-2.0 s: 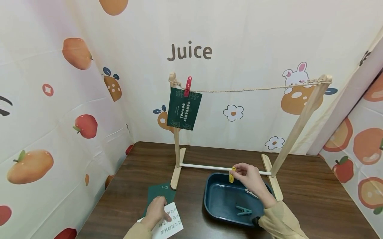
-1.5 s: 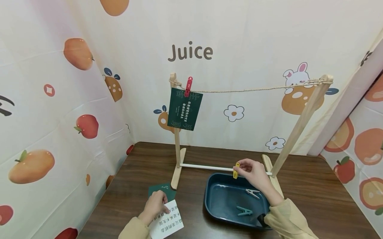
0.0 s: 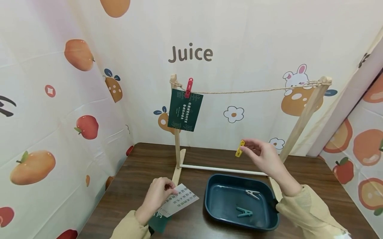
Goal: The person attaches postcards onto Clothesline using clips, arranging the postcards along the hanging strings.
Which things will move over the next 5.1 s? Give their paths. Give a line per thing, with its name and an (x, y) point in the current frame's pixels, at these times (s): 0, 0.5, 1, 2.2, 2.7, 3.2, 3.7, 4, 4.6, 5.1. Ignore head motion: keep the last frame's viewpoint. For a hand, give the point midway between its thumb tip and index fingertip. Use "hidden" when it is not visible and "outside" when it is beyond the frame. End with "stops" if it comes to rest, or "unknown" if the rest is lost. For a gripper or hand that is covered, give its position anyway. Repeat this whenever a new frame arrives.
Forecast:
yellow clothespin: (240, 149) (240, 135) (238, 119) (232, 95) (228, 89) (227, 83) (225, 81) (225, 81) (224, 83) (222, 86)
white postcard with black text: (178, 200) (191, 186) (205, 177) (217, 146) (217, 135) (219, 125) (219, 119) (220, 116) stops
left hand: (176, 193) (188, 180) (200, 170) (209, 138) (208, 126) (208, 117) (208, 110) (209, 108) stops
right hand: (242, 146) (244, 131) (242, 115) (235, 89) (230, 82) (230, 75) (228, 73) (228, 72) (225, 72) (223, 75)

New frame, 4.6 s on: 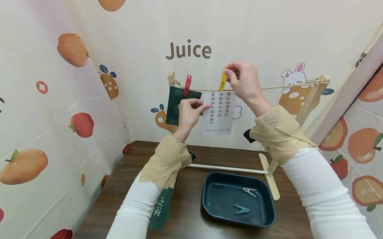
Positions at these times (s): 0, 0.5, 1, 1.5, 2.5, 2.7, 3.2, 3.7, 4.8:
yellow clothespin: (223, 81) (221, 84) (221, 87) (220, 90) stops
left hand: (208, 105) (208, 104) (208, 104) (208, 104) (203, 105) (202, 106) (201, 119) (203, 136) (203, 177)
right hand: (225, 70) (222, 72) (222, 77) (221, 79) (222, 83) (223, 84) (235, 87) (239, 109) (238, 160)

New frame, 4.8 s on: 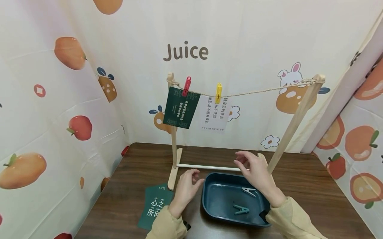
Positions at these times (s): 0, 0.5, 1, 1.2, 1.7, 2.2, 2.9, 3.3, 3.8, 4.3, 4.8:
left hand: (202, 178) (203, 191) (203, 198) (204, 199) (204, 199) (204, 199) (205, 199) (204, 199) (196, 198) (178, 200) (161, 204)
right hand: (237, 160) (242, 177) (248, 189) (248, 190) (251, 193) (252, 195) (255, 196) (255, 196) (255, 198) (253, 196) (251, 195)

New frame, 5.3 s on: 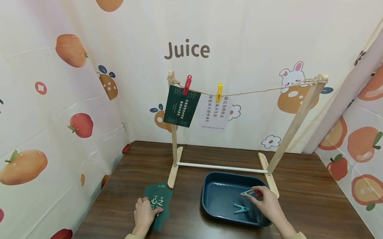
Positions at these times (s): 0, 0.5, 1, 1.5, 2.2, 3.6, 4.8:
gray clothespin: (248, 193) (249, 193) (251, 194) (251, 193) (253, 192) (266, 176) (272, 145)
green postcard reading 心之所向: (155, 206) (155, 206) (155, 207) (155, 206) (155, 207) (172, 189) (203, 171)
left hand: (154, 209) (152, 212) (152, 212) (150, 211) (146, 209) (163, 192) (194, 176)
right hand: (252, 195) (253, 195) (255, 196) (255, 195) (257, 193) (271, 178) (274, 148)

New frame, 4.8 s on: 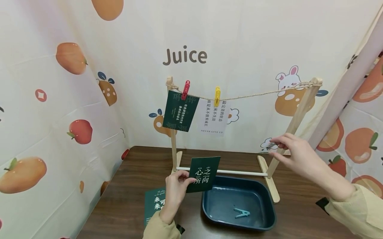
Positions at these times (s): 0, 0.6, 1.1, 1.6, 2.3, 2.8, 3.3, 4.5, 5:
gray clothespin: (271, 147) (268, 132) (269, 121) (268, 110) (265, 97) (262, 91) (257, 89) stops
green postcard reading 心之所向: (203, 175) (215, 165) (223, 159) (229, 151) (237, 139) (242, 131) (246, 125) (249, 119) (250, 118)
left hand: (193, 179) (205, 169) (212, 163) (219, 156) (227, 144) (232, 136) (236, 130) (240, 125) (241, 124)
right hand: (272, 150) (273, 133) (274, 121) (273, 108) (269, 94) (266, 86) (260, 84) (255, 81) (254, 83)

